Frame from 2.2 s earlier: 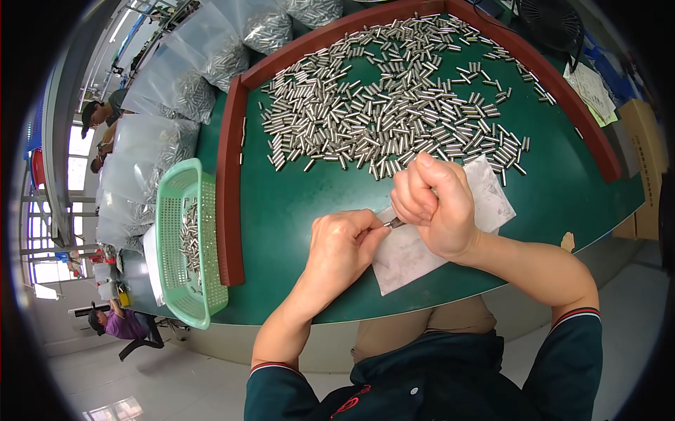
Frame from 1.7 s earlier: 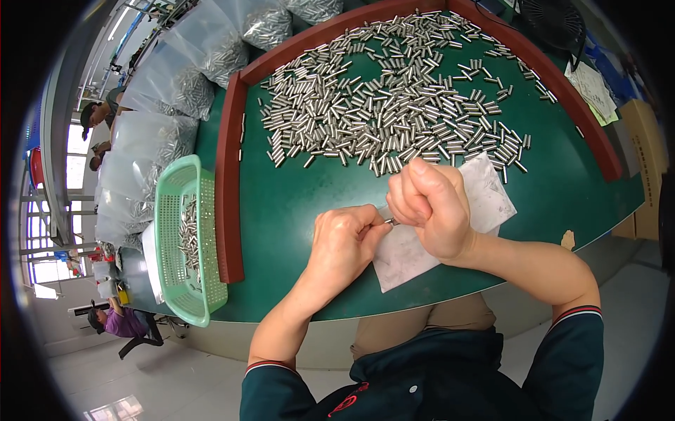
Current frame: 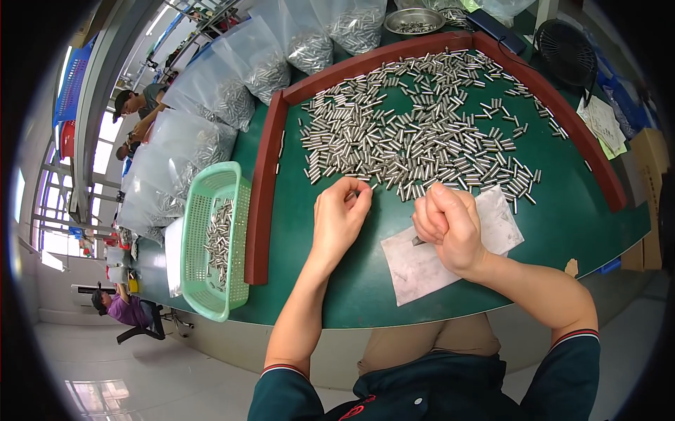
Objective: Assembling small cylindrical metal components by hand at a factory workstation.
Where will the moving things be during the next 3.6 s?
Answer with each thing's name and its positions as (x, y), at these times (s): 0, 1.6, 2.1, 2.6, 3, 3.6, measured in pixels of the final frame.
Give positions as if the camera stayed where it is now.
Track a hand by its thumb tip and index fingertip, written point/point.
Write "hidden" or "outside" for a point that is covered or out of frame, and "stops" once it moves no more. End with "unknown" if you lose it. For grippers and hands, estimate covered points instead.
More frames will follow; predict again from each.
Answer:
small steel cylinder: (355, 194) (404, 245) (406, 245) (405, 244) (405, 242) hidden
left hand: (368, 191)/(361, 196) (399, 249)/(391, 249) (400, 249)/(392, 249) (401, 249)/(391, 249) (398, 247)/(389, 246) (338, 181)/(347, 201)
right hand: (434, 184)/(445, 229) (442, 183)/(448, 229) (442, 187)/(449, 231) (427, 206)/(434, 246) (445, 187)/(451, 231) (443, 184)/(453, 228)

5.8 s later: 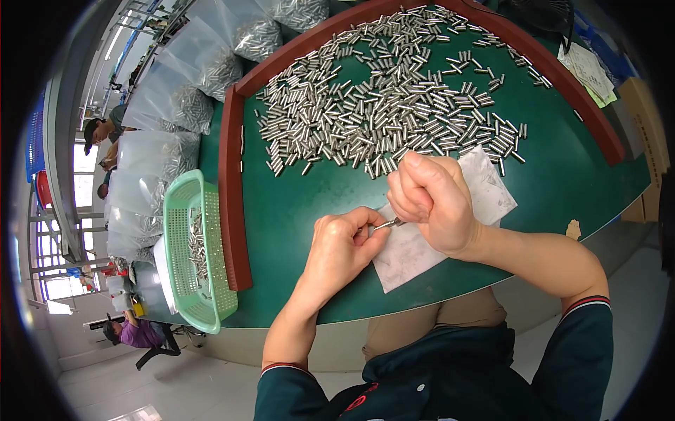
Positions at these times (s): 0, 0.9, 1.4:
small steel cylinder: (383, 225) (362, 201) (359, 196)
left hand: (377, 234)/(374, 228) (355, 204)/(361, 203) (350, 195)/(368, 194)

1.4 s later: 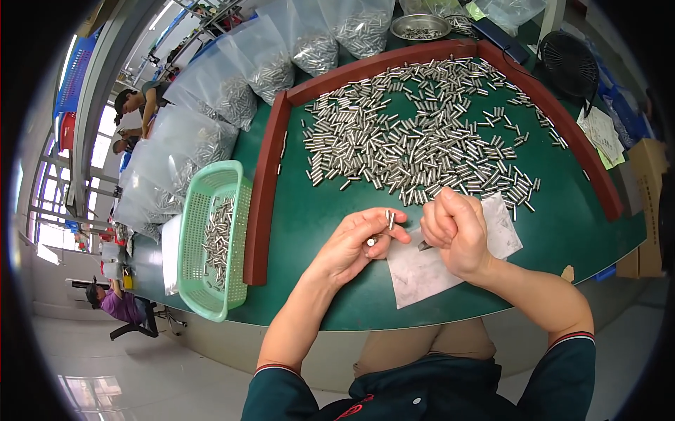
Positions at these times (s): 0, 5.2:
left hand: (384, 217)/(399, 219) (347, 187)/(361, 191)

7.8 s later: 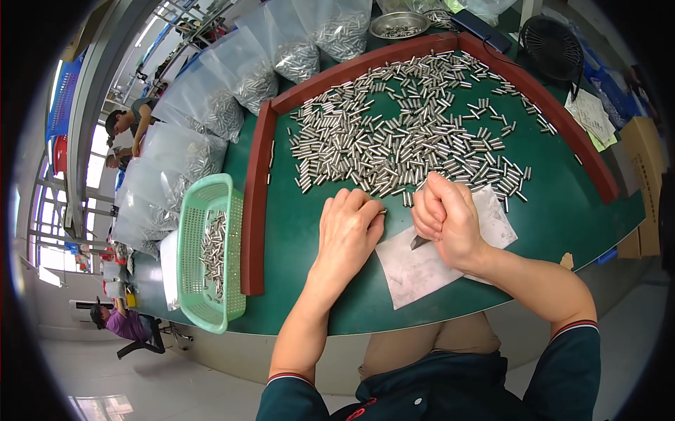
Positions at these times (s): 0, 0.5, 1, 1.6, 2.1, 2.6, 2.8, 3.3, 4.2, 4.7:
small steel cylinder: (382, 212) (377, 202) (378, 201) (398, 244) (397, 245) (397, 246) (397, 246) (395, 245) (405, 234) (378, 214)
left hand: (372, 217)/(374, 211) (376, 206)/(382, 204) (377, 205)/(382, 199) (393, 246)/(393, 242) unknown

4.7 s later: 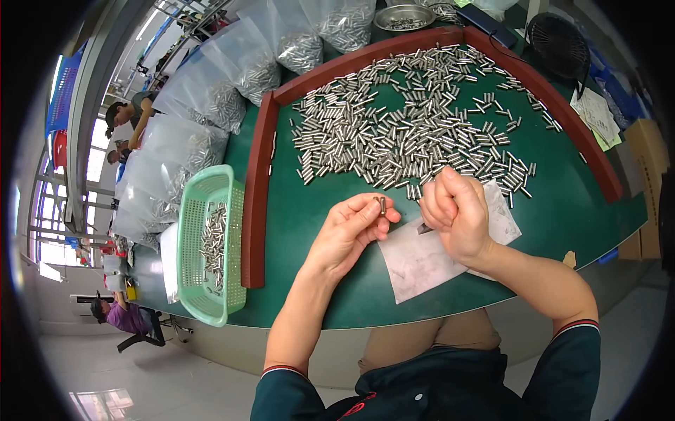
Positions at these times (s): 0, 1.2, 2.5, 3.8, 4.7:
small steel cylinder: hidden (407, 192) (387, 196) (401, 244) (403, 244)
left hand: (377, 203)/(389, 203) (407, 196)/(394, 194) (388, 204)/(388, 198) (402, 250)/(394, 244) (402, 251)/(392, 244)

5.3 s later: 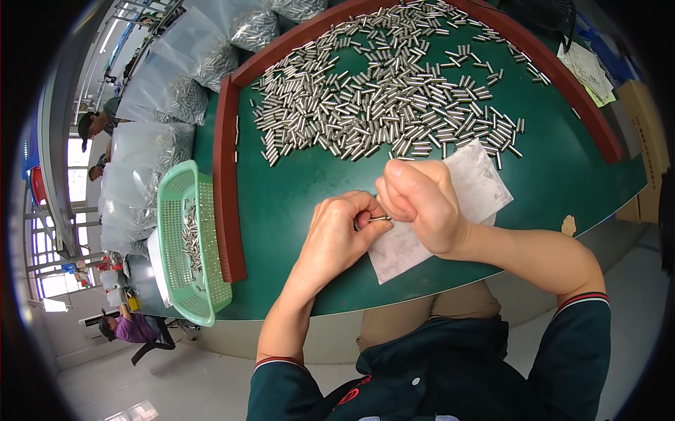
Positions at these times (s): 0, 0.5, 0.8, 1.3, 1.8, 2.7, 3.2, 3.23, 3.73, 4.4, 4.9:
small steel cylinder: (380, 219) (381, 218) (377, 215) (384, 216) (385, 217) (368, 193) (358, 178) (356, 178) (356, 177) (351, 176) hidden
left hand: (383, 225)/(371, 217) (381, 228)/(369, 220) (384, 224)/(372, 214) (383, 226)/(373, 219) (382, 226)/(373, 220) (379, 217)/(372, 218) (357, 186)/(353, 182) (355, 185)/(351, 181) (348, 176)/(356, 180) (338, 171)/(359, 166) (358, 166)/(351, 162)
right hand: (390, 169)/(405, 209) (398, 155)/(420, 205) (415, 144)/(433, 197) (414, 142)/(431, 191) (410, 146)/(431, 194) (406, 146)/(424, 197) (407, 143)/(424, 193) (407, 143)/(424, 193) (407, 140)/(424, 189) stops

